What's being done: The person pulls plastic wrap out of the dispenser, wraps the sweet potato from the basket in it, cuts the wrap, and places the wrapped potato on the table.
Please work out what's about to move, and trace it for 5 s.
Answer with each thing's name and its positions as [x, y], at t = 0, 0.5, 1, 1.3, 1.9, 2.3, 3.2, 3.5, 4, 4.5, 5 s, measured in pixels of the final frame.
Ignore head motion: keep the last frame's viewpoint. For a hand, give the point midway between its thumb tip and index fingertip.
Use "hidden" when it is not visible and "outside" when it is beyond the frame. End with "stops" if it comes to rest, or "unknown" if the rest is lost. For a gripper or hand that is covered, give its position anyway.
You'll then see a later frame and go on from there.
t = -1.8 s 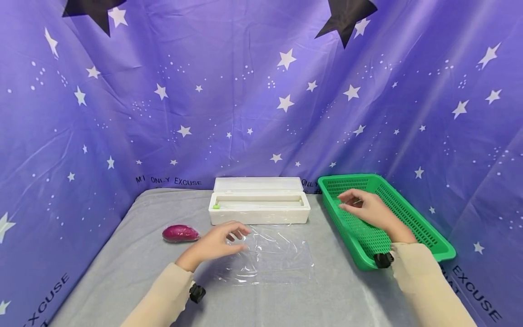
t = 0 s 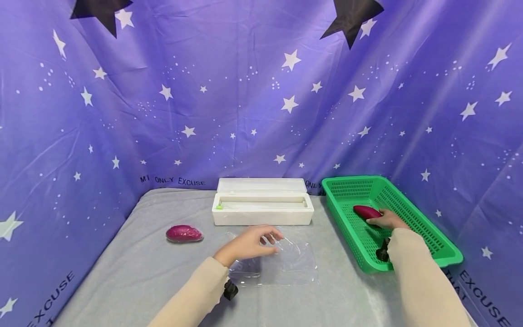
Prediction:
purple sweet potato: [369, 214] [369, 214] [369, 214] [369, 211] [363, 207] [354, 205] [326, 217] [318, 220] [302, 225] [287, 232] [278, 245]
left hand: [285, 247] [294, 244] [299, 243] [301, 236] [302, 228] [304, 218] [319, 214] [315, 215] [299, 222] [284, 232] [275, 246]
right hand: [380, 216] [380, 221] [380, 221] [381, 221] [379, 212] [369, 210] [342, 222] [333, 225] [316, 229] [301, 237] [291, 249]

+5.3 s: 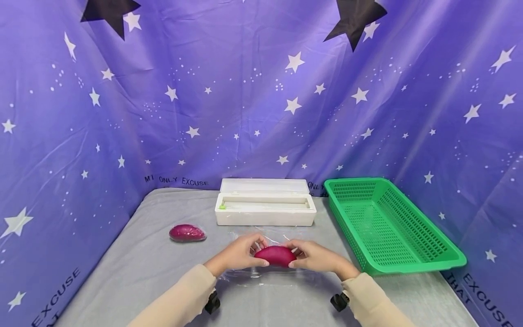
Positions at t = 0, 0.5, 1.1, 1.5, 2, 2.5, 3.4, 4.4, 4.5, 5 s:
purple sweet potato: [275, 256] [272, 265] [272, 267] [271, 267] [271, 267] [271, 267] [271, 267] [271, 267] [271, 266] [270, 258]
clear plastic wrap sheet: [273, 271] [273, 271] [273, 271] [273, 271] [273, 271] [276, 248] [273, 245] [273, 242] stops
left hand: [272, 258] [268, 269] [266, 271] [252, 270] [249, 291] [249, 285] [250, 273] [252, 266] [252, 263] [252, 254]
right hand: [289, 259] [284, 268] [284, 267] [297, 269] [303, 290] [302, 288] [300, 273] [298, 266] [298, 263] [294, 256]

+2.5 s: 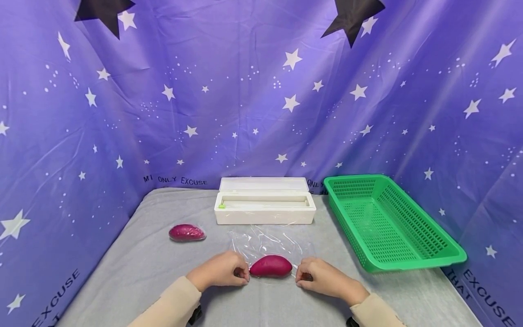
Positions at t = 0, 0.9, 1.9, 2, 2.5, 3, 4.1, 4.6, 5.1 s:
purple sweet potato: [270, 266] [270, 266] [270, 266] [271, 265] [270, 257] [270, 256] [269, 254] [266, 253] [266, 247]
clear plastic wrap sheet: [271, 250] [268, 246] [269, 244] [269, 243] [268, 241] [268, 241] [267, 241] [263, 238] [264, 236]
left hand: [249, 284] [250, 272] [252, 265] [252, 262] [252, 253] [252, 242] [268, 258] [266, 255] [265, 249]
right hand: [302, 286] [300, 272] [298, 264] [298, 262] [294, 254] [294, 254] [298, 243] [277, 257] [275, 252]

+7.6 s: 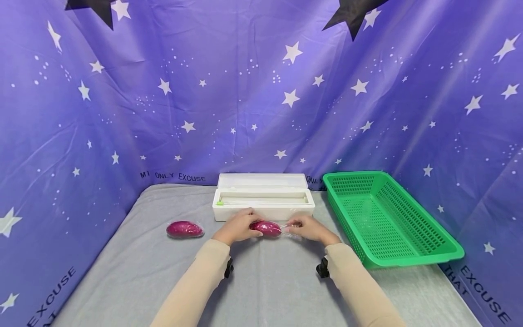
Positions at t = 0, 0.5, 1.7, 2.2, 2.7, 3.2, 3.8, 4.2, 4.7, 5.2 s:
left hand: [267, 229] [267, 226] [263, 225] [263, 226] [264, 225] [263, 225] [238, 204] [230, 203] stops
right hand: [289, 229] [276, 226] [274, 225] [292, 204] [311, 201] stops

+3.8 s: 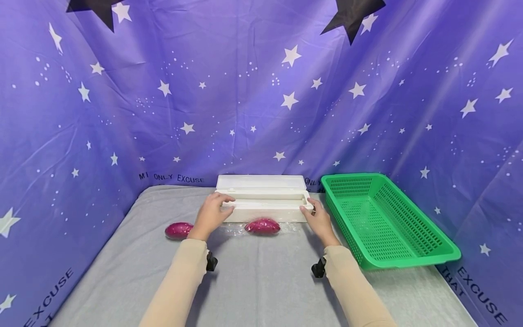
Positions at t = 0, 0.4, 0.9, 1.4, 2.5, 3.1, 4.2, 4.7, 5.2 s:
small green slide cutter: [219, 205] [219, 205] [219, 205] [224, 205] [229, 205] [230, 205] [237, 205] [245, 206] [247, 205]
left hand: [237, 205] [229, 205] [226, 205] [228, 207] [230, 208] [232, 209] [237, 208] [239, 208] [247, 209]

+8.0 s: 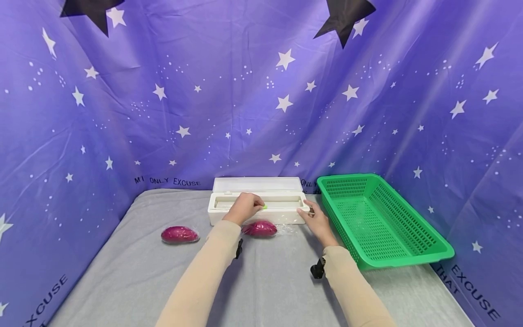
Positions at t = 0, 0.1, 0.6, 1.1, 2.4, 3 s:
small green slide cutter: [264, 207] [266, 207] [274, 208] [279, 207] [296, 209] [300, 209]
left hand: [267, 208] [269, 208] [277, 207] [281, 208] [299, 209] [299, 209]

